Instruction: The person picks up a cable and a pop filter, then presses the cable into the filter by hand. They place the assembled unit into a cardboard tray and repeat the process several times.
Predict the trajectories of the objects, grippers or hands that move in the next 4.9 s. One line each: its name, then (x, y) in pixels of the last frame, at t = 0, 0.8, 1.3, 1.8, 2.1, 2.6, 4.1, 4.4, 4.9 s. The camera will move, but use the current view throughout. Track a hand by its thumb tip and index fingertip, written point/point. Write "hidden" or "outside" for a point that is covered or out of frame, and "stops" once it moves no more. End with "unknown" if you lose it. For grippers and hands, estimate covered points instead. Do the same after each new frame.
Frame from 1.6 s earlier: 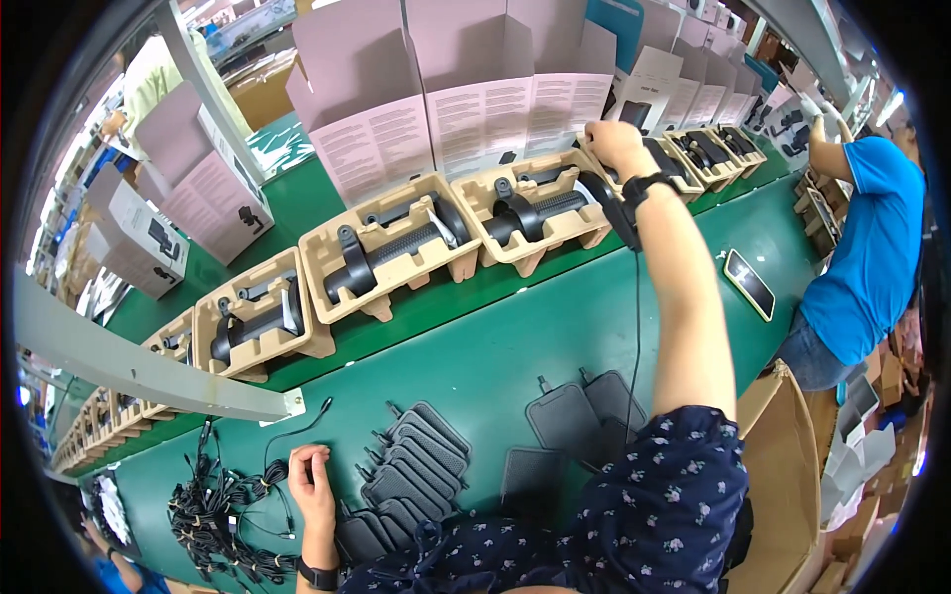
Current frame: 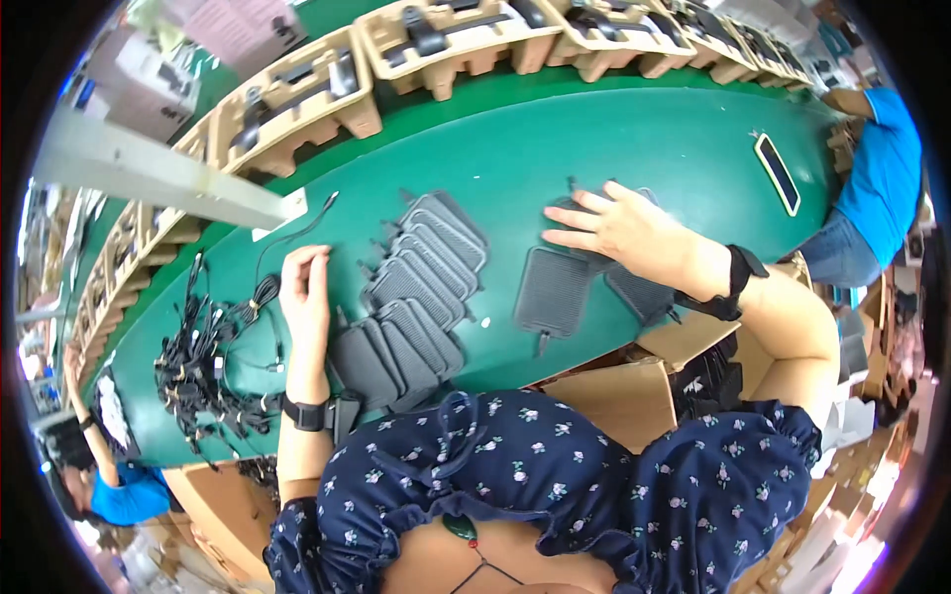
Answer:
black rectangular pop filter: (574, 229) (673, 17) (645, 15) (642, 3) stops
black rectangular pop filter: (636, 212) (636, 212) (636, 212) (636, 212) (636, 212) (636, 212) (636, 212) (636, 212) (611, 224)
coiled black USB cable: (263, 294) (260, 289) (278, 272) (315, 282) (233, 226) (312, 334) (614, 5) hidden hidden
left hand: (321, 260)/(324, 251) (262, 295)/(247, 280) (279, 279)/(269, 243) (330, 298)/(327, 269) (297, 299)/(205, 257) (311, 301)/(321, 297) (239, 321)/(240, 314) (235, 320)/(236, 312) (240, 310)/(241, 301)
right hand: (605, 236)/(563, 230) (690, 22)/(695, 28) (658, 13)/(669, 11) (328, 314)/(291, 249) (242, 246)/(239, 237) (317, 348)/(288, 315) (603, 8)/(612, 5) outside (644, 248)/(575, 197)

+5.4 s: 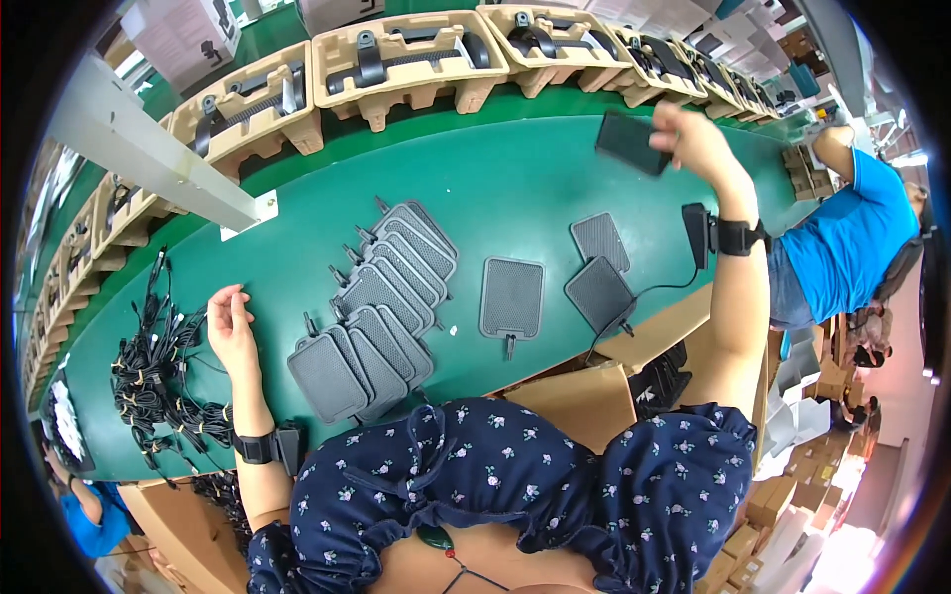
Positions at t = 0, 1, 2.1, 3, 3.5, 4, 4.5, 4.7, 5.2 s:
black rectangular pop filter: (633, 143) (603, 40) (601, 31) stops
coiled black USB cable: hidden hidden (158, 418) (187, 295) (249, 324) (565, 13) (542, 16) (546, 21) (560, 23)
left hand: (238, 295)/(238, 286) (255, 289)/(253, 281) (196, 388)/(176, 377) (267, 309)/(216, 259) (277, 321)/(272, 300) (237, 325)/(229, 310) (227, 319)/(222, 305) (221, 320)/(219, 308) (209, 313)/(206, 304)
right hand: (659, 141)/(664, 132) (625, 51)/(646, 49) (201, 401)/(164, 378) (222, 280)/(223, 263) (290, 338)/(256, 296) (573, 6)/(585, 9) (532, 25)/(545, 28) (531, 28)/(542, 26) (537, 25)/(537, 24)

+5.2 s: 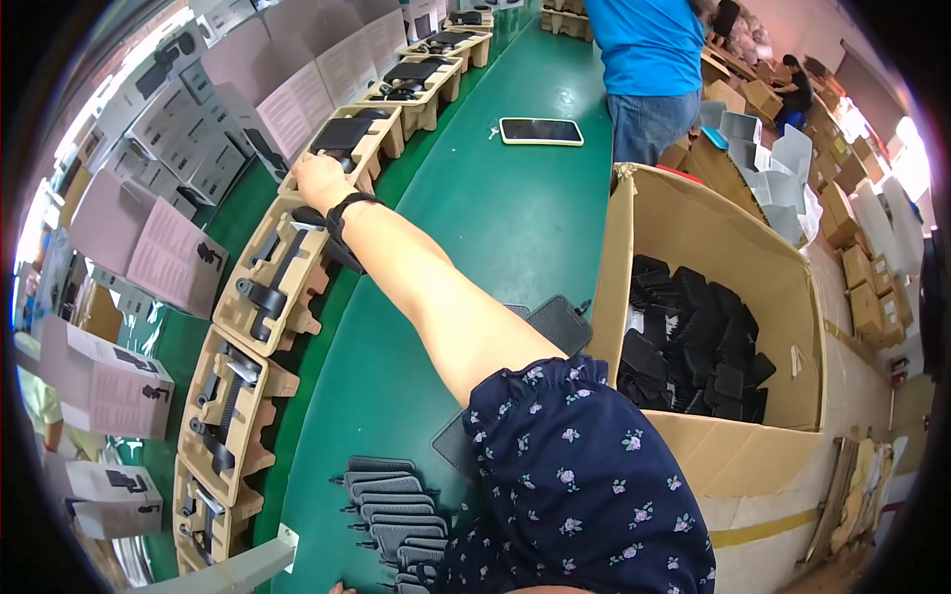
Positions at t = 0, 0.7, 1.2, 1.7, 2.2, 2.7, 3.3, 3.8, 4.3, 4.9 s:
black rectangular pop filter: (458, 443) (458, 443) (458, 443) (458, 443) (381, 467) (272, 197) (308, 182) (295, 205) (278, 223) (278, 223)
left hand: (337, 589)/(328, 586) outside/(336, 589) outside outside/(331, 591) outside/(335, 591) outside outside outside outside outside
right hand: (303, 179)/(303, 177) (470, 415)/(412, 349) (431, 424)/(417, 385) (439, 451)/(416, 394) (432, 462)/(389, 442) (289, 187)/(300, 171) (311, 168)/(325, 162) (305, 191)/(319, 152) outside outside

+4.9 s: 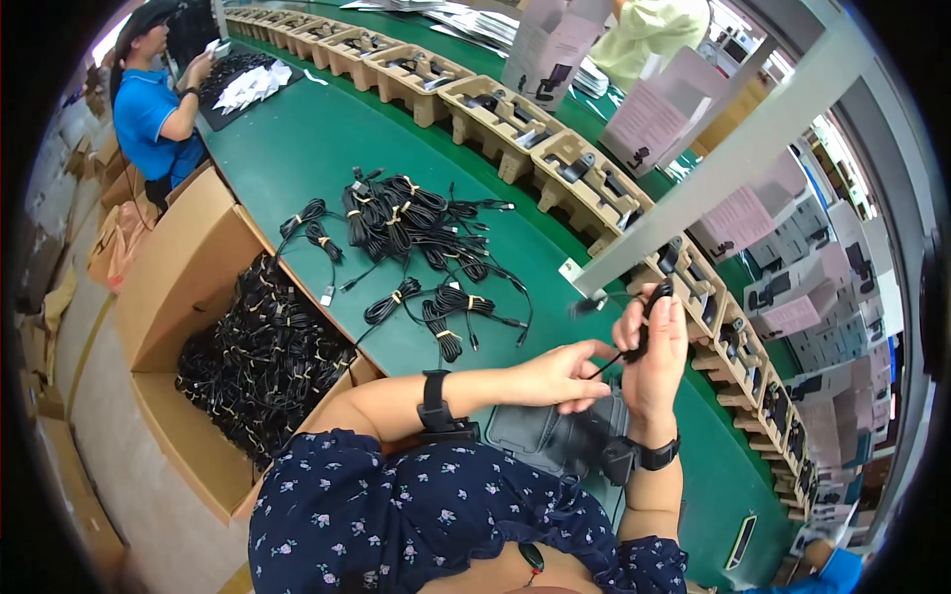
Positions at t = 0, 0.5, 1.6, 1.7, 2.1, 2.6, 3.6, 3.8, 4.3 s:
black rectangular pop filter: (662, 522) (662, 522) (662, 522) (662, 522) (662, 522) (662, 522) (755, 431) (788, 415) (771, 371)
black rectangular pop filter: (665, 512) (665, 512) (665, 512) (665, 512) (665, 512) (665, 512) (665, 512) (675, 488) (667, 480)
coiled black USB cable: (651, 318) (590, 379) (768, 375) (767, 379) hidden hidden hidden hidden hidden
coiled black USB cable: hidden hidden hidden hidden hidden hidden (443, 273) (412, 264) (490, 271)
left hand: (609, 391)/(619, 361) (579, 384)/(587, 368) (515, 303)/(526, 292) (513, 300)/(524, 290) (512, 299)/(523, 291) (515, 290)/(525, 283) (428, 290)/(441, 267) (409, 272)/(417, 255) (479, 278)/(492, 261)
right hand: (669, 299)/(646, 288) (587, 396)/(604, 357) (766, 373)/(769, 382) (766, 375)/(770, 378) (767, 385)/(766, 382) (725, 437)/(745, 424) (766, 441)/(772, 438) (801, 419)/(807, 416) (791, 371)/(796, 367)

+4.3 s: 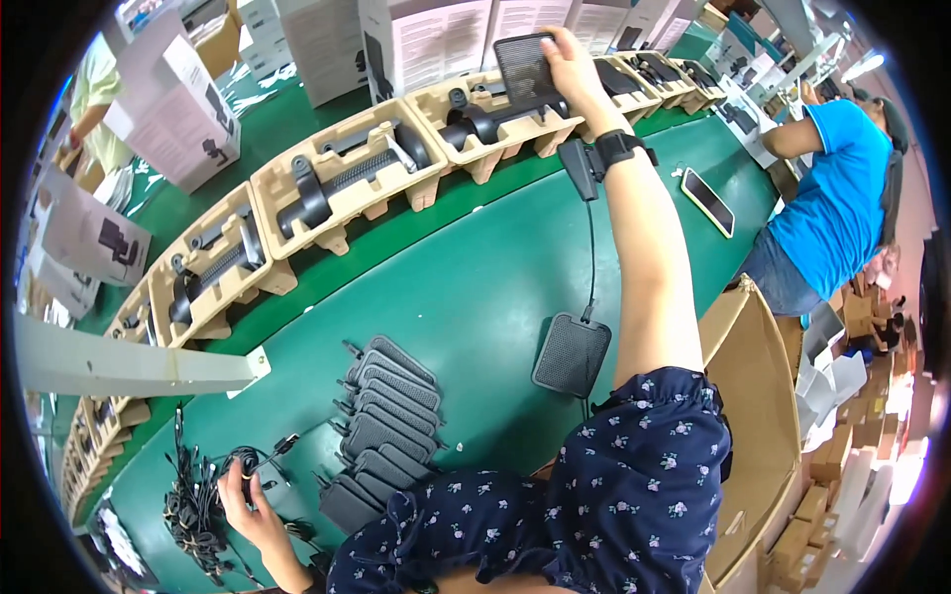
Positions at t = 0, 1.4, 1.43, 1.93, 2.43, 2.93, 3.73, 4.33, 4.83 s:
black rectangular pop filter: (572, 355) hidden hidden hidden (467, 453) (467, 453) (467, 453) (467, 453) (458, 461)
coiled black USB cable: (245, 465) (277, 485) (286, 488) (298, 489) (356, 269) (466, 63) (459, 95) hidden hidden
left hand: (251, 479)/(235, 462) (259, 455)/(280, 440) (271, 454)/(290, 443) (303, 494)/(308, 476) (227, 458)/(224, 442) (231, 462)/(226, 450) (229, 467)/(220, 454) stops
right hand: (547, 40)/(547, 29) (283, 491)/(265, 471) (283, 502)/(260, 484) (308, 482)/(290, 476) (299, 319)/(281, 305) (473, 57)/(479, 55) (456, 100)/(470, 95) (440, 99)/(430, 85) (481, 509)/(398, 478)

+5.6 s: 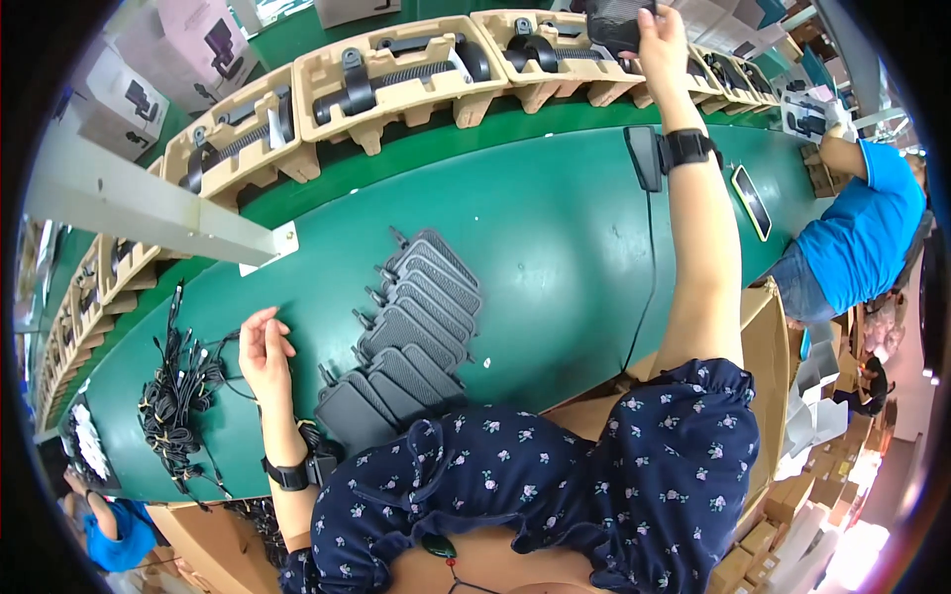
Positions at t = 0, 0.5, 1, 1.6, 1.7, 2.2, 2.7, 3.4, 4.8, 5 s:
black rectangular pop filter: (620, 22) (578, 23) (588, 29) (599, 34) stops
coiled black USB cable: (312, 440) (312, 440) (312, 440) hidden hidden hidden hidden hidden (267, 438) (256, 405)
black rectangular pop filter: (355, 417) (355, 417) (355, 417) (355, 417) (355, 417) (355, 417) (355, 417) (355, 417) (322, 432) (302, 407)
left hand: (274, 322)/(274, 310) (274, 322)/(274, 310) (272, 327)/(273, 318) (267, 332)/(269, 324) (265, 334)/(268, 325) (264, 337)/(264, 328) (258, 340)/(259, 333) (250, 342)/(252, 335) (311, 437)/(267, 433) (287, 401)/(262, 401)
right hand: (651, 14)/(651, 12) (597, 16)/(612, 12) (608, 16)/(618, 22) (656, 44)/(655, 32) (662, 48)/(656, 37) (634, 32)/(644, 21) (654, 30)/(656, 28) (666, 45)/(667, 45) (415, 383)/(362, 376) (396, 449)/(328, 438)

